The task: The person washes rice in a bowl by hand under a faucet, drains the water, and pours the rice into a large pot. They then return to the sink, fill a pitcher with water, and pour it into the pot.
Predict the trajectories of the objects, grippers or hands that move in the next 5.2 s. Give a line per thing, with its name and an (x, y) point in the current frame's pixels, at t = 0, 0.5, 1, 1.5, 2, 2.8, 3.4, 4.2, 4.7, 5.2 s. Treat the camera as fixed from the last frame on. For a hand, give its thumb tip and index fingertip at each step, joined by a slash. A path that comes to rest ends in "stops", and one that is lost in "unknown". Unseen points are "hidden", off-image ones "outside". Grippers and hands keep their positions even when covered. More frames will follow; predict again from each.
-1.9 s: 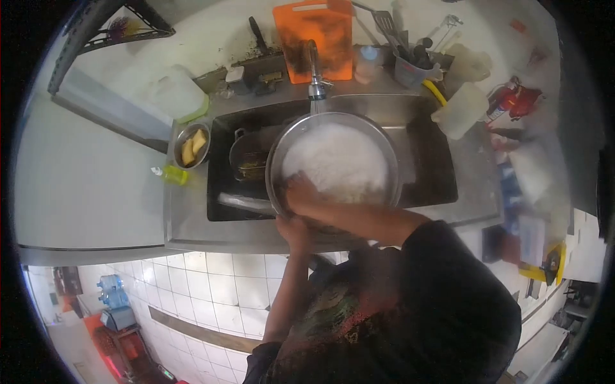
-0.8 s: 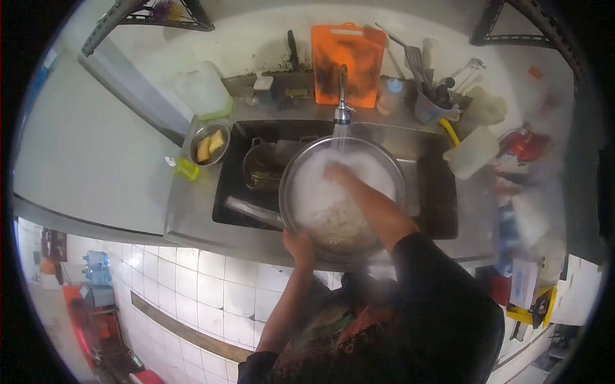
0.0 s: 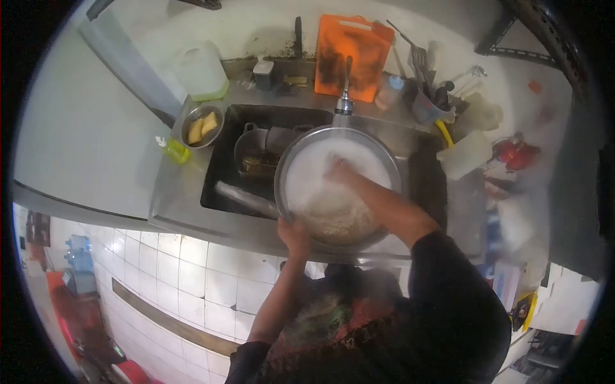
right hand: (324, 179)/(329, 170) (362, 182)/(359, 188) (315, 202)/(328, 178) (333, 188)/(337, 174) (321, 166)/(325, 160) (330, 176)/(337, 165) (341, 160)/(344, 156) (333, 179)/(334, 165) (330, 186)/(347, 177) (333, 187)/(338, 169)

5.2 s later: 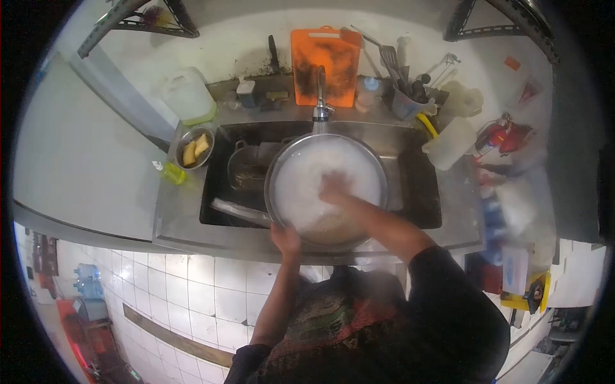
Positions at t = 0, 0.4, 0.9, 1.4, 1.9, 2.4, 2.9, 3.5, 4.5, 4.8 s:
large metal bowl of rice: (327, 192) (327, 191) (325, 192) (326, 193) (325, 193) (323, 191) (325, 189) (317, 184) (324, 195) (326, 205)
left hand: (287, 221)/(282, 216) (288, 221)/(284, 213) (287, 226)/(282, 219) (285, 224)/(283, 222) (288, 227)/(285, 220) (287, 226)/(283, 220) (290, 221)/(287, 217) (287, 225)/(280, 219) (286, 227)/(282, 225) (291, 236)/(286, 234)
right hand: (320, 192)/(324, 174) (313, 183)/(320, 171) (298, 177)/(297, 168) (314, 155)/(315, 157) (387, 169)/(387, 167) (353, 129)/(357, 126) (312, 119)/(314, 111) (330, 114)/(336, 112) (374, 217)/(377, 208) (379, 220)/(387, 212)

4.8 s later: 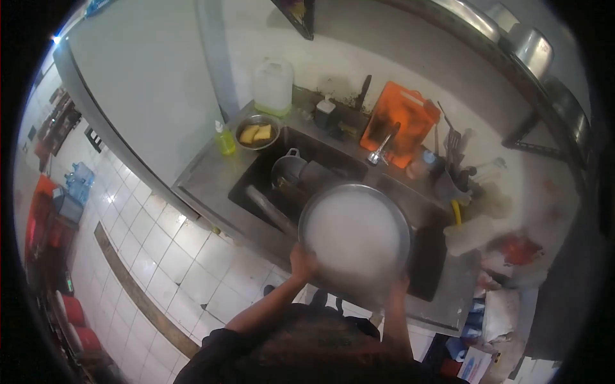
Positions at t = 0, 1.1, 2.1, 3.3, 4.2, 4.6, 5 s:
right hand: (392, 271)/(399, 268) (400, 265)/(403, 256) (399, 252)/(405, 245) (399, 245)/(400, 241) (397, 242)/(399, 237) stops

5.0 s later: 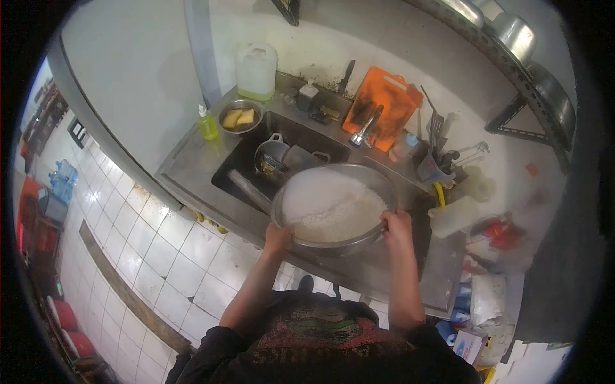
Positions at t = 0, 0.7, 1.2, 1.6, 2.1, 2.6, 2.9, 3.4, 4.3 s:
large metal bowl of rice: (333, 207) (333, 207) (327, 218) (319, 220) (305, 222) (301, 225) (301, 217) (296, 222) (293, 222)
left hand: (293, 228)/(294, 225) (293, 226)/(293, 224) (284, 238)/(281, 232) (284, 240)/(277, 233) (283, 240)/(276, 236) (282, 241)/(277, 237) (281, 234)/(279, 231) (273, 242)/(272, 232) (259, 241)/(255, 233)
right hand: (383, 215)/(385, 209) (382, 213)/(385, 209) (371, 251)/(375, 243) (401, 227)/(407, 220) (209, 311)/(201, 306) (192, 313)/(195, 310) (191, 249)/(176, 238) (192, 343)/(191, 341) (216, 327)/(211, 325)

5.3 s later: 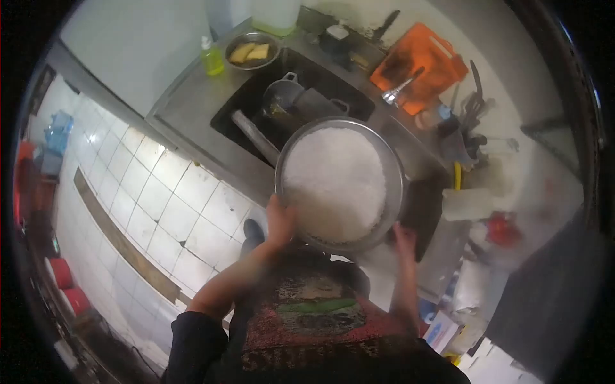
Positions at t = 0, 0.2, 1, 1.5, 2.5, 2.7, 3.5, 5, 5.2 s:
large metal bowl of rice: (339, 184) (342, 186) (342, 180) (340, 177) (339, 175) (339, 174) (338, 171) (340, 185) (334, 187)
left hand: (290, 205)/(287, 196) (293, 205)/(289, 199) (283, 197)/(282, 195) (283, 196)/(285, 195) (283, 192)/(282, 197) (282, 190)/(282, 194) (281, 195)/(282, 190) (271, 165)/(274, 165) (274, 195)/(267, 184)
right hand: (396, 225)/(400, 227) (377, 236)/(380, 231) (391, 211)/(393, 206) (391, 202)/(390, 198) (392, 193)/(391, 191) (393, 191)/(391, 189) (392, 186)/(390, 184) (395, 210)/(398, 202) (392, 183)/(392, 180)

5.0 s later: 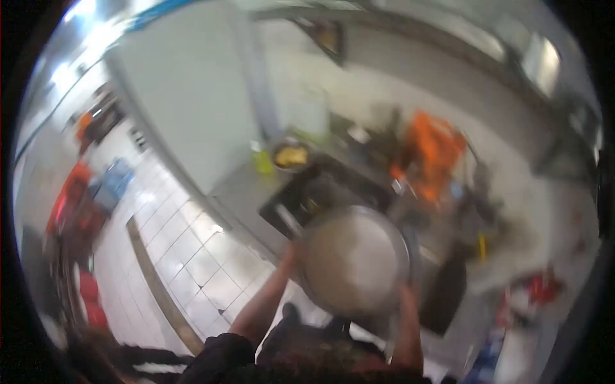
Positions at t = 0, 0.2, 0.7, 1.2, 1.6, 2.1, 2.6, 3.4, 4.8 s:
large metal bowl of rice: (354, 261) (351, 264) (214, 261) (138, 249) (106, 242) (78, 254) (65, 244) (54, 237) (36, 239)
left hand: (301, 245)/(304, 246) (301, 267)/(296, 260) (178, 275)/(182, 272) (120, 271)/(124, 268) (99, 271)/(101, 270) (74, 273)/(75, 274) (63, 260)/(64, 261) (53, 250)/(54, 251) (31, 243)/(31, 244)
right hand: (399, 279)/(405, 273) (403, 258)/(405, 256) (267, 232)/(274, 228) (157, 218)/(162, 215) (114, 214)/(117, 212) (86, 231)/(85, 231) (69, 224)/(70, 224) (55, 223)/(55, 223) (41, 236)/(40, 238)

